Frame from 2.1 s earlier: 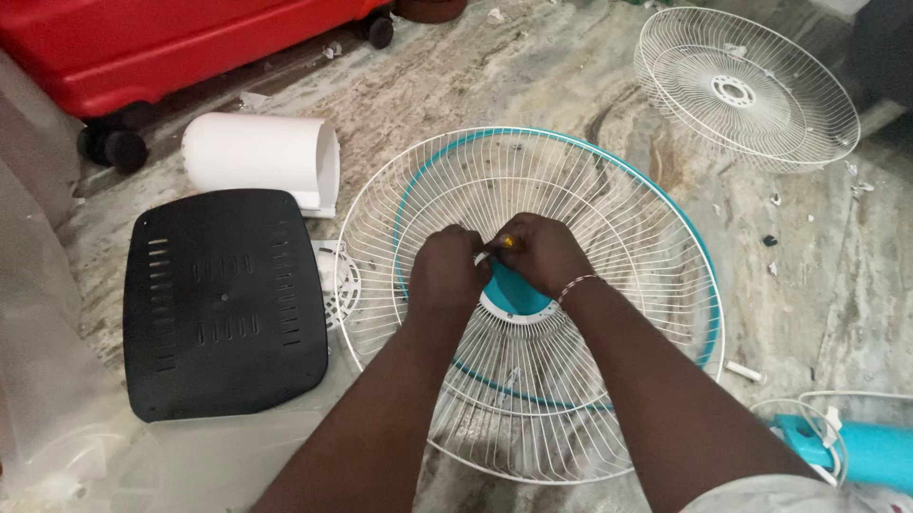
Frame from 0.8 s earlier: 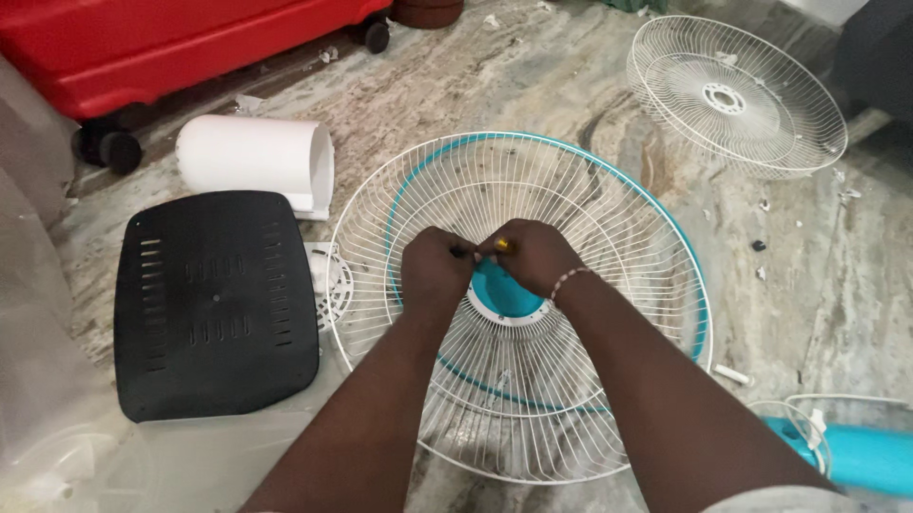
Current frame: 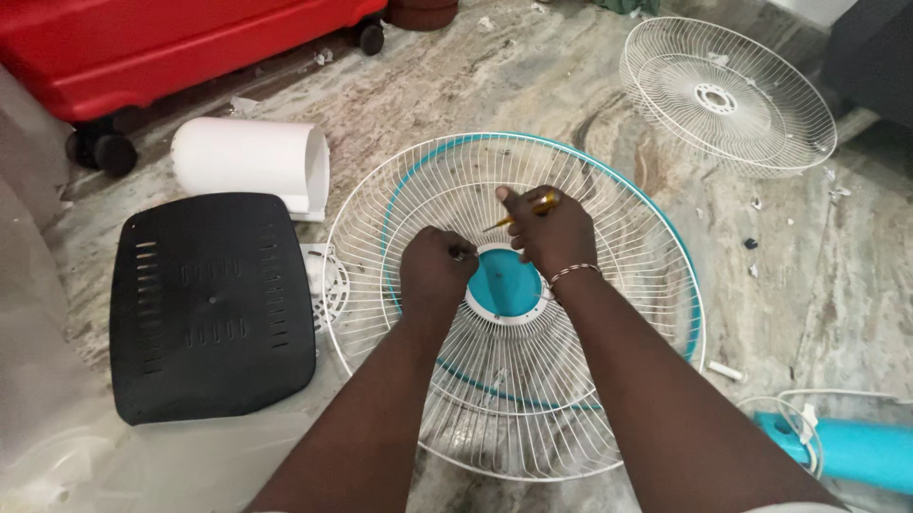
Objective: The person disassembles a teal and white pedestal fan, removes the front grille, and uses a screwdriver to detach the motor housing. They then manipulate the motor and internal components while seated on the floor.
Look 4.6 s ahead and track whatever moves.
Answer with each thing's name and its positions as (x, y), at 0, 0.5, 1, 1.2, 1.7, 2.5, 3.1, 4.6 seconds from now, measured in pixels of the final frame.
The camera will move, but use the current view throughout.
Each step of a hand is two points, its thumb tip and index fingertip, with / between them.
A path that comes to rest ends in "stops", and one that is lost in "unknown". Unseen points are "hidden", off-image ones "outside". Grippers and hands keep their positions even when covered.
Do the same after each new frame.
yellow-handled screwdriver: (525, 212) (514, 216) (513, 217) (509, 213) (500, 213) (485, 215) stops
right hand: (503, 199)/(516, 218) (497, 224)/(508, 238) (497, 221)/(503, 232) (492, 225)/(497, 224) (475, 231)/(499, 222) (480, 219)/(477, 199) (482, 223)/(487, 218) (469, 205)/(494, 207)

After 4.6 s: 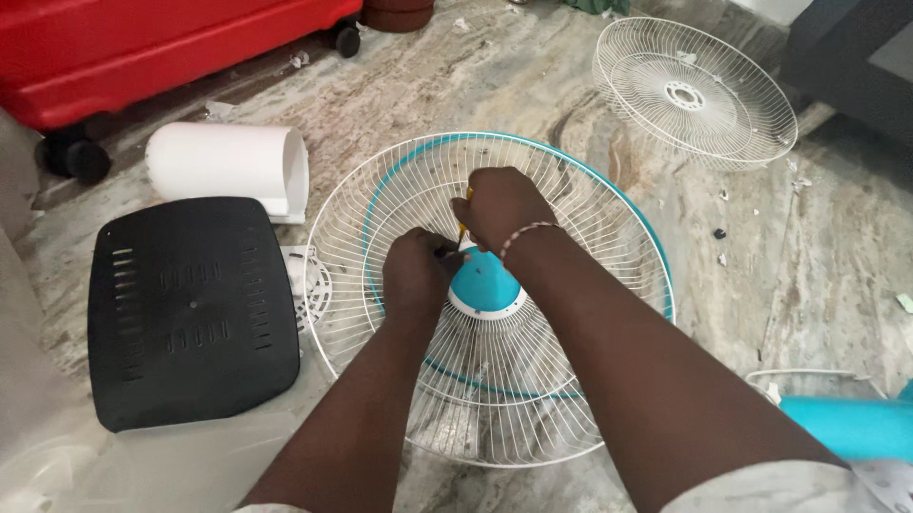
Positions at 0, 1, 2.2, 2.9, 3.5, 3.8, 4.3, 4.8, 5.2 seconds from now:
yellow-handled screwdriver: (466, 211) (462, 230) hidden hidden hidden (466, 228) (466, 235) stops
right hand: (450, 202)/(475, 203) (466, 214)/(466, 211) (460, 224)/(468, 212) (472, 242)/(474, 222) (477, 233)/(489, 222) (476, 224)/(471, 217) (474, 232)/(484, 220) (471, 230)/(472, 222) (469, 231)/(476, 224)

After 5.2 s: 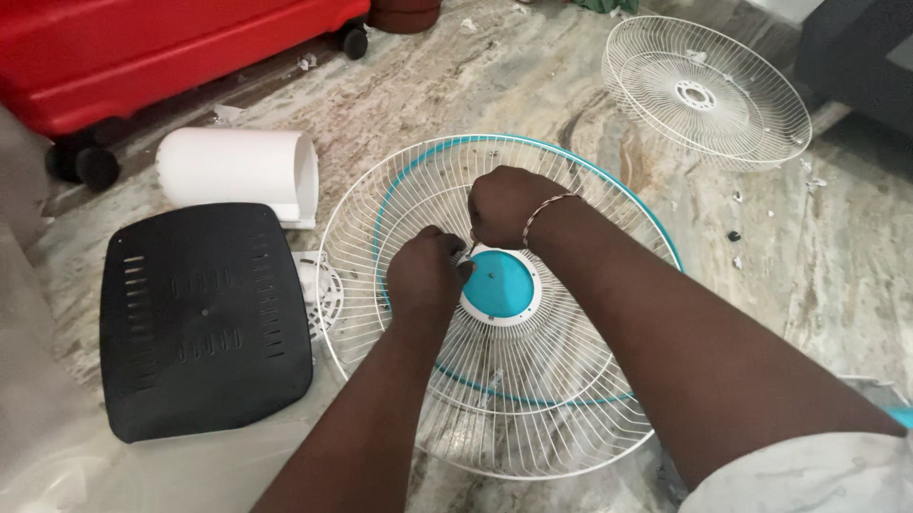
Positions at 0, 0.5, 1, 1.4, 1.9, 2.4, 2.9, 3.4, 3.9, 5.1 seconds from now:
left hand: (471, 270)/(459, 250) (486, 249)/(479, 245) (480, 245)/(467, 244) (484, 237)/(475, 226) (476, 232)/(472, 231) (484, 231)/(479, 229) (482, 226)/(476, 232) (486, 227)/(477, 214) (478, 224)/(475, 214) (470, 205)/(475, 190)
right hand: (480, 232)/(488, 225) (485, 248)/(513, 224) (487, 221)/(476, 218) (487, 223)/(480, 220) (466, 226)/(487, 214) (488, 219)/(488, 216) (483, 226)/(501, 220) (479, 212)/(484, 203) (474, 209)/(495, 202) (481, 206)/(484, 208)

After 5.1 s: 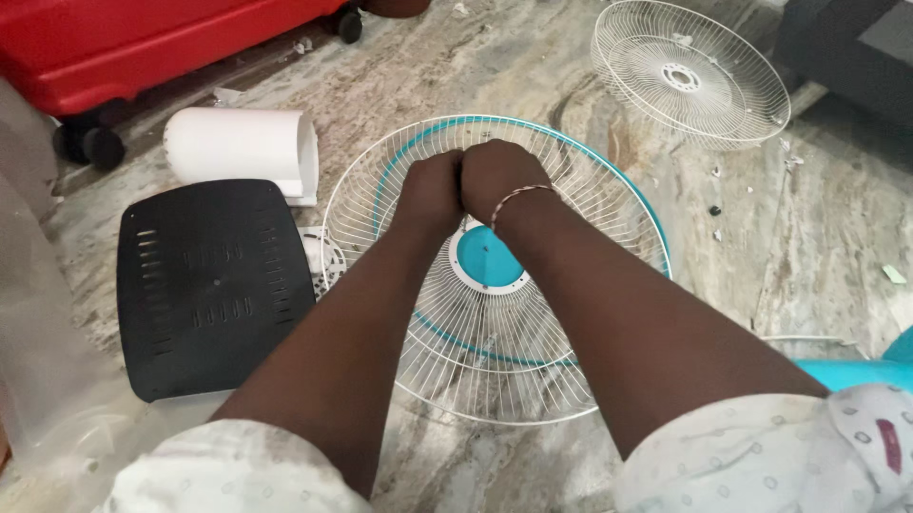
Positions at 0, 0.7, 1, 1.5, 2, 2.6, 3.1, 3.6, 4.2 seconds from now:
yellow-handled screwdriver: hidden hidden hidden (468, 209) (508, 227) (549, 246) (535, 225) (518, 213) (511, 215)
white fan grille with teal center cap: (489, 256) (489, 256) (489, 256) (496, 267) (497, 259) (507, 265) (500, 263) stops
left hand: (466, 181)/(471, 167) (461, 185)/(462, 168) (460, 188)/(460, 173) (454, 261)/(437, 222) (453, 277)/(434, 241) (488, 262)/(487, 264) (488, 256)/(490, 258) (477, 232)/(479, 223) (465, 223)/(465, 217)
right hand: (476, 181)/(480, 183) (465, 185)/(466, 189) (468, 189)/(471, 193) (454, 214)/(473, 213) (551, 264)/(547, 232) (526, 289)/(532, 253) (520, 267)/(521, 235) (516, 278)/(509, 230) (516, 276)/(502, 229)

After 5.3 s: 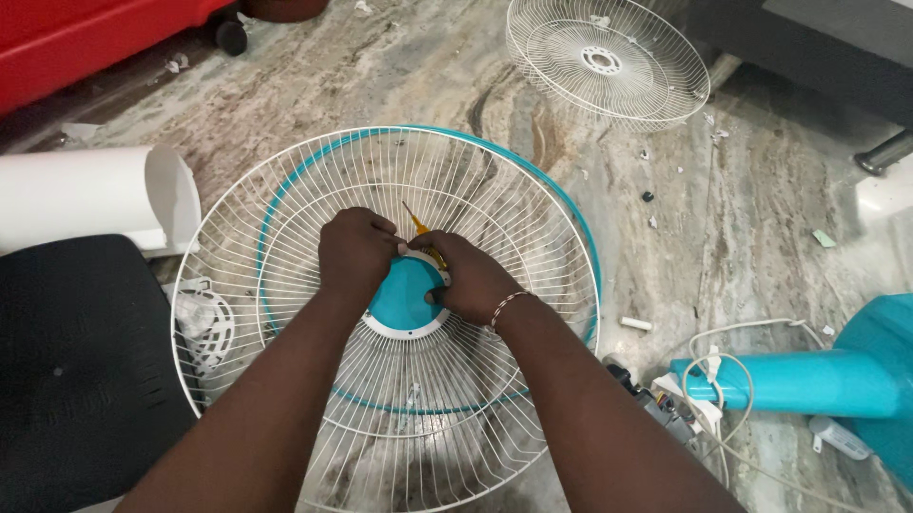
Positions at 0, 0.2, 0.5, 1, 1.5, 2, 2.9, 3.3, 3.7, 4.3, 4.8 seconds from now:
yellow-handled screwdriver: (424, 232) (425, 232) (424, 231) (426, 231) (425, 231) (425, 230) (416, 229) (415, 231) (413, 222) (434, 216) (430, 212)
left hand: (401, 244)/(388, 236) (404, 244)/(384, 234) (398, 245)/(381, 230) (400, 241)/(394, 236) (403, 245)/(392, 238) (395, 231)/(390, 233) (397, 244)/(395, 237) (397, 246)/(397, 236) (399, 262)/(397, 246) stops
right hand: (427, 306)/(414, 243) (426, 308)/(415, 246) (425, 309)/(415, 245) (425, 310)/(414, 246) (421, 311)/(414, 247) (421, 310)/(413, 246) (422, 269)/(410, 249) (428, 269)/(412, 250) (427, 260)/(410, 235) (427, 219)/(433, 217) (423, 212)/(437, 210)

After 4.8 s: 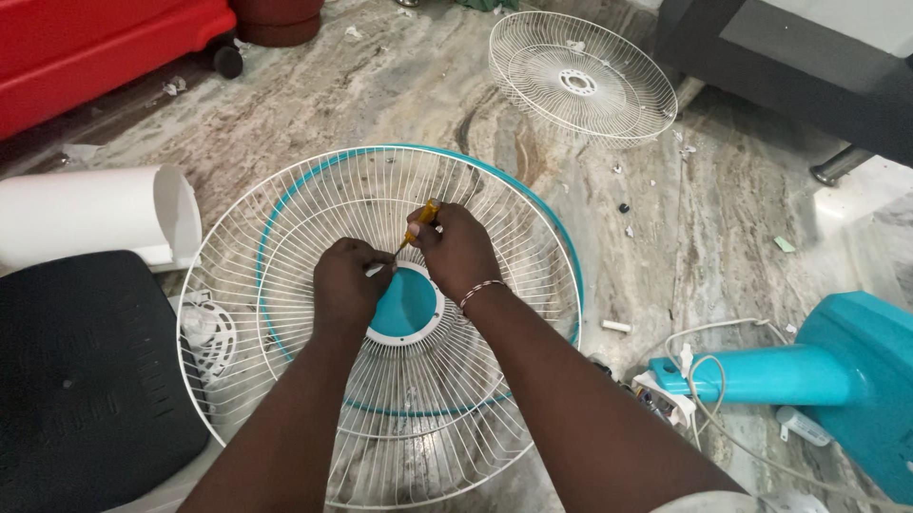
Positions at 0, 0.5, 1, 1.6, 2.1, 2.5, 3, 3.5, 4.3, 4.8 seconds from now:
yellow-handled screwdriver: (419, 224) (419, 227) (410, 227) (389, 215) (393, 229) (396, 239) (399, 251) (390, 214) (397, 237) hidden
left hand: (393, 270)/(389, 259) (393, 272)/(390, 258) (392, 273)/(391, 257) (392, 271)/(390, 257) (397, 269)/(387, 257) (394, 267)/(391, 256) (398, 265)/(393, 258) (410, 267)/(391, 237) (391, 253)/(393, 247) (394, 245)/(387, 230)
right hand: (412, 224)/(425, 222) (415, 227)/(429, 225) (409, 233)/(402, 226) (386, 221)/(387, 209) (375, 217)/(382, 206) (381, 218)/(387, 190) (388, 217)/(404, 206) (377, 219)/(399, 209) (390, 222)/(403, 210) (390, 227)/(402, 213)

